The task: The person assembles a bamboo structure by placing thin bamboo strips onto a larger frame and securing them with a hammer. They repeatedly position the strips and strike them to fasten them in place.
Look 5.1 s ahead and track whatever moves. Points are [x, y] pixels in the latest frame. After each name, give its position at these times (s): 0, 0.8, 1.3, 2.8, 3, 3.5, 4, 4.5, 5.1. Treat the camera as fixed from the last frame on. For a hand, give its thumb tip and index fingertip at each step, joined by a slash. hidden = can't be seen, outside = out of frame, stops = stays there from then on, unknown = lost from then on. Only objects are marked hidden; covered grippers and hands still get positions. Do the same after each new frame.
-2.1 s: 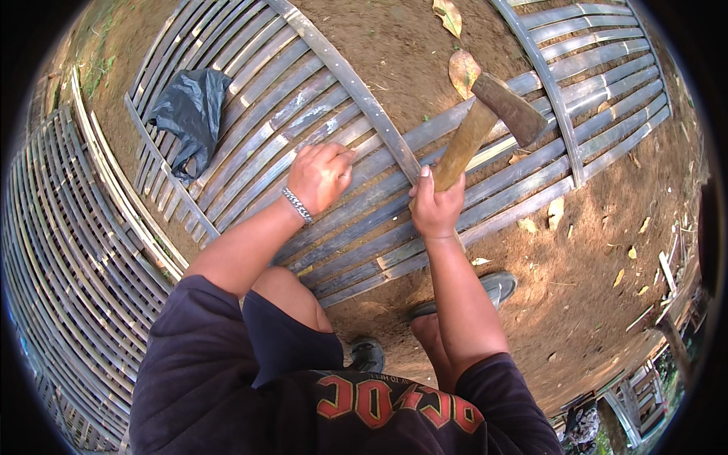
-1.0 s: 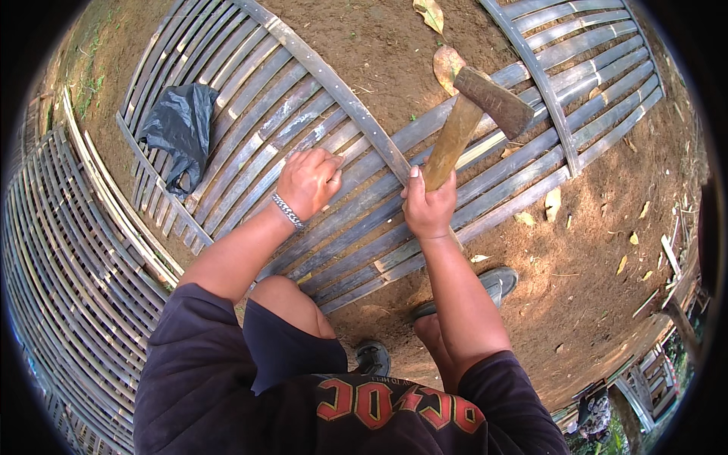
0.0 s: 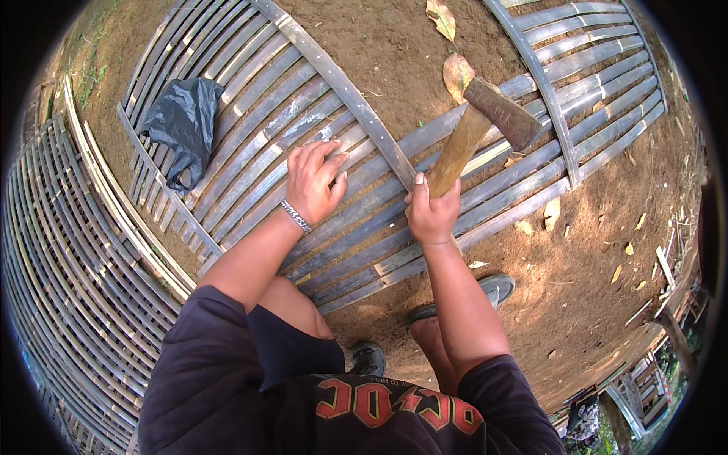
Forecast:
hatchet with wooden handle: [469, 134] [468, 133] [462, 131] [467, 159] [441, 170] [525, 222] [461, 157] [439, 128] [441, 122]
left hand: [341, 176]/[343, 157] [357, 148]/[364, 112] [360, 142]/[371, 112] [364, 142]/[378, 114] [366, 140]/[380, 112] [364, 142]/[380, 113] [360, 139]/[377, 114] [365, 140]/[378, 116] [271, 178]/[284, 152]
right hand: [420, 177]/[432, 167] [419, 176]/[431, 167] [419, 179]/[429, 169] [467, 198]/[466, 185] [466, 206]/[466, 194] [468, 200]/[467, 191] [472, 198]/[476, 191] [414, 184]/[419, 178] [423, 161]/[426, 162]

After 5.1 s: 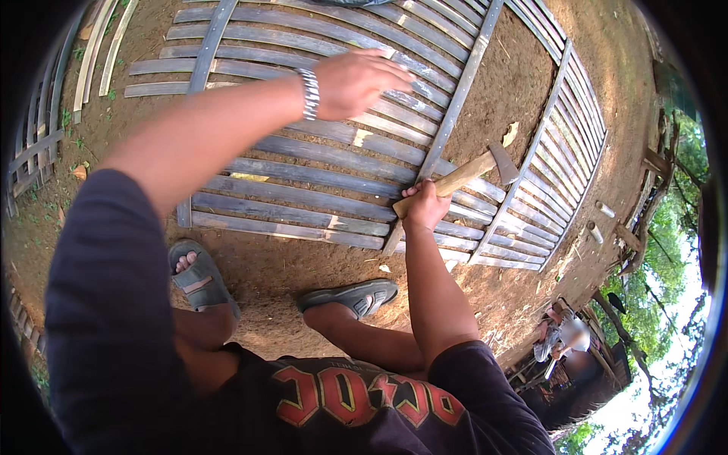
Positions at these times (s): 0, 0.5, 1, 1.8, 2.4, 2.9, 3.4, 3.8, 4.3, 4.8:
hatchet with wooden handle: [464, 175] [468, 179] [469, 185] [489, 270] [420, 299] [442, 332] [458, 360] [360, 365] [376, 365] [364, 375]
left hand: [370, 83]/[399, 85] [158, 146]/[164, 117] [206, 153]/[220, 120] [303, 213]/[320, 197] [355, 229]/[366, 216] [391, 324]/[387, 301] [465, 361]/[462, 340] [367, 352]/[365, 352] [379, 369]/[371, 369] [371, 378]/[361, 379]
right hand: [426, 180]/[428, 182] [435, 180]/[438, 185] [434, 192]/[440, 195] [470, 295]/[480, 292] [396, 307]/[399, 315] [413, 355]/[419, 354] [432, 399]/[437, 382] [413, 383]/[410, 382] [404, 372]/[407, 374] [405, 391]/[412, 389]

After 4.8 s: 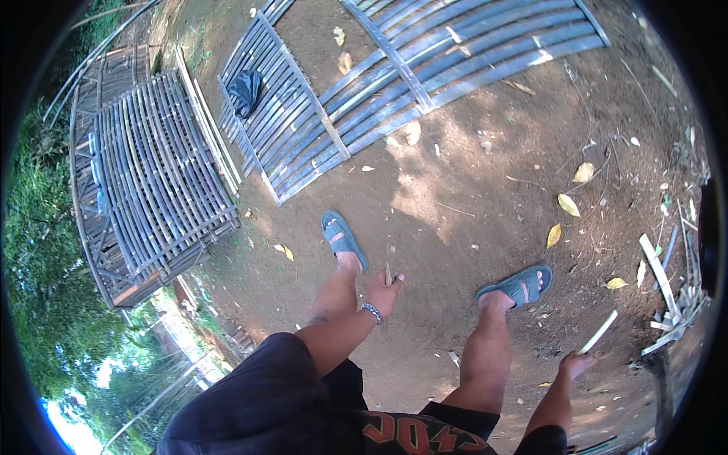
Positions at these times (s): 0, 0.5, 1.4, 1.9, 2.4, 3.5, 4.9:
hatchet with wooden handle: [389, 271] [307, 174] [329, 116] [329, 115] [329, 115] [332, 111] [329, 100]
short pale bamboo strip: [597, 334] [466, 180] [341, 76] [339, 77] [342, 78] [330, 76] [330, 76]
left hand: [401, 276]/[396, 280] [317, 181]/[316, 183] [344, 122]/[336, 127] [343, 123]/[336, 127] [344, 122]/[337, 127] [340, 111]/[345, 110] [320, 71]/[315, 57]
right hand: [576, 355]/[590, 353] [486, 225]/[495, 204] [362, 66]/[352, 63] [357, 69]/[349, 67] [359, 69]/[351, 68] [356, 140]/[359, 127] [343, 124]/[349, 116]

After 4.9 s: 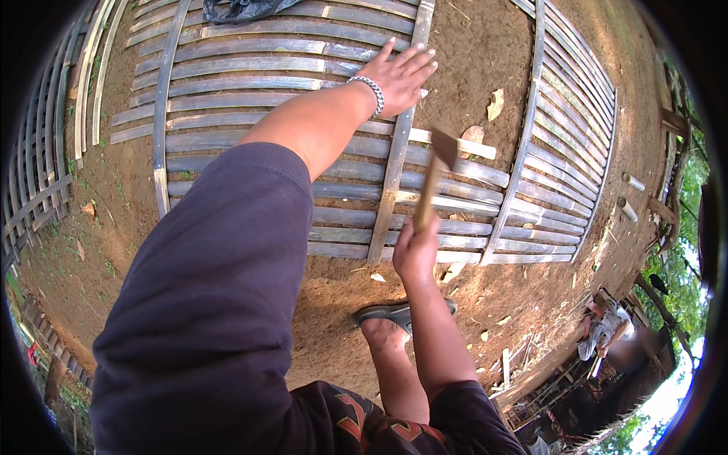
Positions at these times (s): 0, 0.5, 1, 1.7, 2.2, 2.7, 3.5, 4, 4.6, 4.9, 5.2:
hatchet with wooden handle: [432, 180] [420, 173] [420, 176] [416, 259] stops
short pale bamboo strip: [453, 143] [453, 143] [453, 143] [453, 143] [440, 139] [474, 212] [301, 272] [288, 265] stops
left hand: [421, 90]/[432, 63] [419, 89]/[430, 62] [415, 84]/[428, 58] [308, 122]/[311, 77] [177, 231]/[152, 215] [159, 180]/[136, 170] [185, 161]/[169, 145] [185, 149]/[167, 132] [172, 151]/[158, 138] [159, 127]/[147, 106] [164, 122]/[157, 97]
right hand: [409, 219]/[421, 211] [409, 219]/[421, 216] [403, 216]/[416, 210] [426, 257]/[442, 236] [466, 151]/[454, 134] [479, 241]/[488, 225] [338, 290]/[333, 263] [316, 244]/[317, 215] [324, 250]/[327, 224] [328, 270]/[331, 246] [322, 270]/[325, 247]

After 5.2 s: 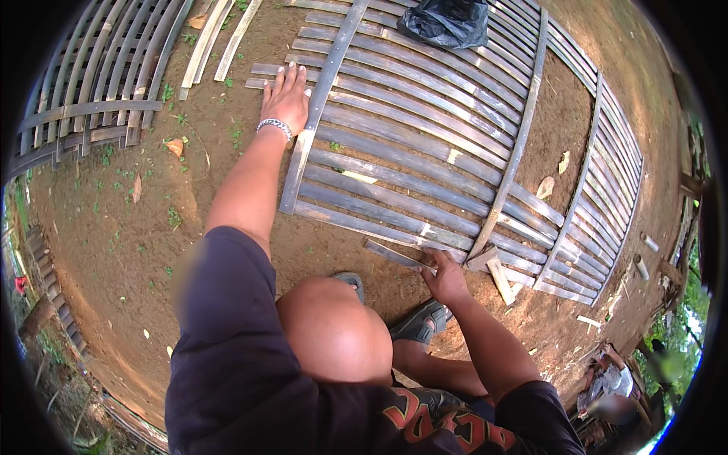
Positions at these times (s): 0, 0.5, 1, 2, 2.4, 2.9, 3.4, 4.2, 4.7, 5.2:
hatchet with wooden handle: [496, 273] [496, 273] [496, 273] [496, 273] [492, 273] [483, 269] [448, 203] [360, 156] [353, 152] [356, 160]
short pale bamboo strip: [398, 257] [394, 256] [392, 256] [488, 332] stops
black plastic bag: [446, 23] [446, 23] [446, 23] [446, 23] [454, 25] [459, 15] outside [234, 78] [232, 85] [231, 84]
left hand: [301, 94]/[300, 68] [290, 99]/[280, 74] [241, 265]/[225, 246] [281, 93]/[284, 79] [457, 73]/[454, 59] [454, 60]/[461, 63] outside [225, 91]/[226, 93] [226, 70]/[229, 70] [215, 79]/[219, 72]
right hand: [421, 270]/[426, 250] [422, 277]/[422, 261] [416, 275]/[414, 261] [501, 326]/[505, 315] [483, 288]/[495, 278] [469, 292]/[483, 289] [439, 243]/[450, 238] [384, 198]/[394, 189] [375, 199]/[387, 192] [370, 212]/[385, 205]

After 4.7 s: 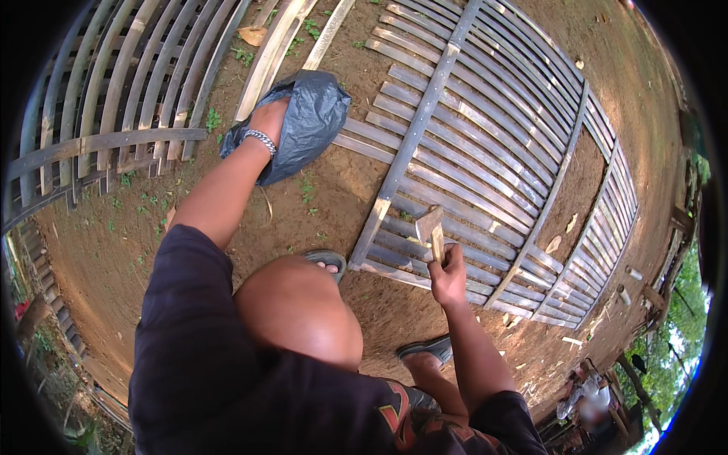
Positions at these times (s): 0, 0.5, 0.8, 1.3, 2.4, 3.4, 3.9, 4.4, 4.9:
hatchet with wooden handle: [437, 240] [443, 251] [448, 259] [441, 261] [437, 236] [455, 206] [433, 182] [437, 180] [441, 179]
left hand: [291, 105]/[291, 102] [277, 112]/[281, 103] [261, 92]/[257, 85] [366, 139]/[366, 128] [401, 146]/[399, 142] stops
right hand: [433, 263]/[442, 256] [430, 276]/[441, 269] [431, 278]/[434, 270] [423, 274]/[419, 262] [417, 252]/[414, 241] [436, 240]/[449, 216] [433, 215]/[441, 194] stops

